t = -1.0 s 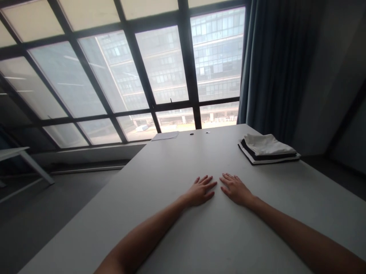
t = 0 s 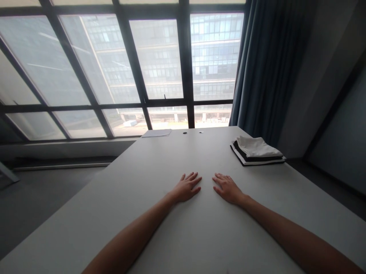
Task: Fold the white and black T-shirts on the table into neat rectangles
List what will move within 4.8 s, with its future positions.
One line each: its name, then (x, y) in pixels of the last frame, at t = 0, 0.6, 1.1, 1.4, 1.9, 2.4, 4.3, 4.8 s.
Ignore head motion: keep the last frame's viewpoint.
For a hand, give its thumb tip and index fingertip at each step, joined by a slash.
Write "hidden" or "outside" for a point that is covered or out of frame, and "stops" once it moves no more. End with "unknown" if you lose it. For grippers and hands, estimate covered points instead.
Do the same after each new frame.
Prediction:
small white T-shirt: (257, 147) (257, 147) (257, 147) (257, 147) (257, 143) (230, 141) (139, 147) (147, 141)
right hand: (214, 186)/(212, 177) (214, 187)/(211, 178) (214, 186)/(211, 178) (214, 187)/(211, 179) (249, 143)/(249, 140) (222, 136)/(222, 138) (208, 170)/(205, 170) (207, 170)/(204, 170)

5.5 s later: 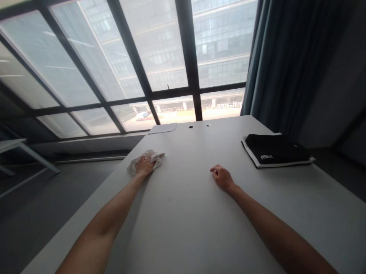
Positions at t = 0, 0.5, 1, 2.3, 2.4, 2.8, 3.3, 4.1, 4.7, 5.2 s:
small white T-shirt: (146, 161) (130, 159) (130, 159) (130, 159) (130, 159) (130, 159) (130, 159) (130, 159) hidden hidden
black T-shirt with yellow and white print: (276, 148) (274, 148) (206, 151) (146, 156) (147, 156) (146, 154) (134, 168) stops
plain black T-shirt: hidden hidden (271, 150) (271, 150) (271, 150) (271, 150) (272, 149) (180, 194) (157, 152) (150, 154)
left hand: (156, 160)/(151, 155) (170, 170)/(171, 161) (160, 165)/(160, 159) (146, 149)/(137, 142) (149, 159)/(143, 153) (155, 159)/(151, 148) (178, 169)/(181, 166) (188, 182)/(187, 172) (127, 112)/(132, 111) (146, 156)/(141, 155)
right hand: (214, 173)/(209, 172) (265, 148)/(265, 148) (199, 155)/(197, 154) (215, 179)/(212, 177) (215, 179)/(211, 177) (232, 158)/(228, 155) (260, 145)/(259, 145) (227, 173)/(224, 171) (228, 176)/(224, 173) (226, 177)/(222, 175)

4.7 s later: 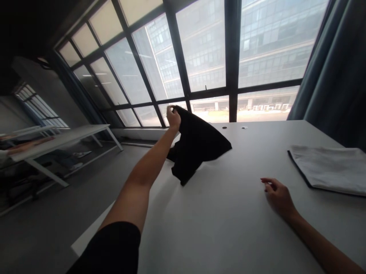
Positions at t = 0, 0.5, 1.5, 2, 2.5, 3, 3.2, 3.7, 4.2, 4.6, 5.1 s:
large white T-shirt: (331, 168) (331, 168) (340, 159) (262, 191) (262, 193) (240, 194) (237, 191) (188, 127) (184, 141) stops
black T-shirt with pink lettering: (306, 182) (306, 182) (306, 182) (306, 182) (306, 182) (306, 182) (306, 182) (306, 182) (306, 182) (306, 182) (338, 171)
left hand: (177, 108)/(180, 107) (184, 147)/(180, 145) (210, 167)/(211, 162) (210, 163)/(212, 160) (240, 186)/(242, 180) (230, 188)/(230, 185) (228, 171)/(225, 171) (166, 106)/(166, 108) (191, 154)/(189, 149) (216, 166)/(217, 160) (219, 170)/(221, 168)
right hand: (266, 184)/(261, 180) (264, 184)/(258, 182) (298, 152)/(296, 154) (246, 214)/(240, 215) (284, 189)/(278, 186) (288, 188)/(282, 183) (303, 187)/(298, 180) (294, 187)/(289, 180) (291, 186)/(286, 181) (299, 174)/(293, 169) (297, 174)/(303, 170)

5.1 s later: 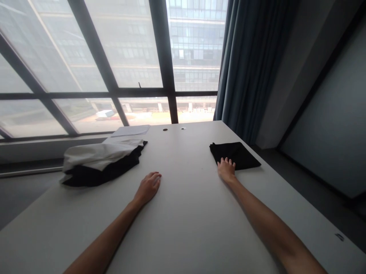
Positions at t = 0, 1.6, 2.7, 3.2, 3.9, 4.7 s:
black T-shirt with pink lettering: (234, 155) (98, 157) (100, 159) (100, 159) (105, 156) (170, 169)
left hand: (159, 180)/(161, 177) (107, 112)/(105, 115) (189, 196)/(192, 184) (159, 167)/(163, 163) (98, 133)/(102, 135) (167, 174)/(165, 163)
right hand: (218, 163)/(221, 159) (172, 230)/(178, 238) (197, 182)/(198, 173) (198, 182)/(199, 174) (197, 182)/(198, 173) (199, 176)/(200, 166)

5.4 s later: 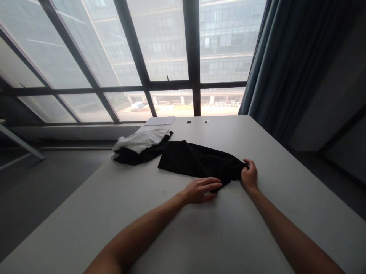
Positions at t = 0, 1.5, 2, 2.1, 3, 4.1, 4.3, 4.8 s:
black T-shirt with pink lettering: (201, 164) (204, 177) (201, 176) (199, 176) (207, 196) (208, 198) (211, 177) (210, 173)
left hand: (214, 195)/(221, 185) (184, 164)/(187, 163) (181, 175)/(183, 164) (180, 177)/(181, 165) (151, 203)/(159, 197) (179, 144)/(179, 139) (177, 133)/(176, 127) (187, 151)/(186, 145)
right hand: (246, 168)/(243, 160) (235, 169)/(229, 167) (214, 211)/(212, 190) (219, 215)/(215, 196) (258, 224)/(249, 221) (246, 153)/(249, 152) (246, 132)/(248, 130) (237, 148)/(235, 145)

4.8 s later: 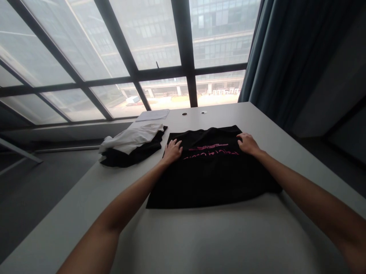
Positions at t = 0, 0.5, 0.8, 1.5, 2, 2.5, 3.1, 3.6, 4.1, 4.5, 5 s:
black T-shirt with pink lettering: (209, 169) (209, 165) (208, 165) (220, 207) (214, 200) (213, 190) (215, 186) (214, 186) (214, 183) stops
left hand: (182, 148)/(181, 141) (175, 161)/(173, 158) (171, 167)/(166, 166) (147, 228)/(161, 214) (172, 159)/(174, 154) (172, 137)/(170, 135) (172, 135)/(172, 134) (169, 132)/(169, 130) (173, 131)/(172, 128) (192, 135)/(189, 131) (194, 150)/(193, 142)
right hand: (238, 141)/(236, 138) (251, 158)/(250, 156) (260, 160)/(256, 159) (312, 235)/(292, 222) (243, 155)/(240, 152) (243, 134)/(240, 134) (235, 129)/(234, 127) (239, 126)/(238, 122) unknown

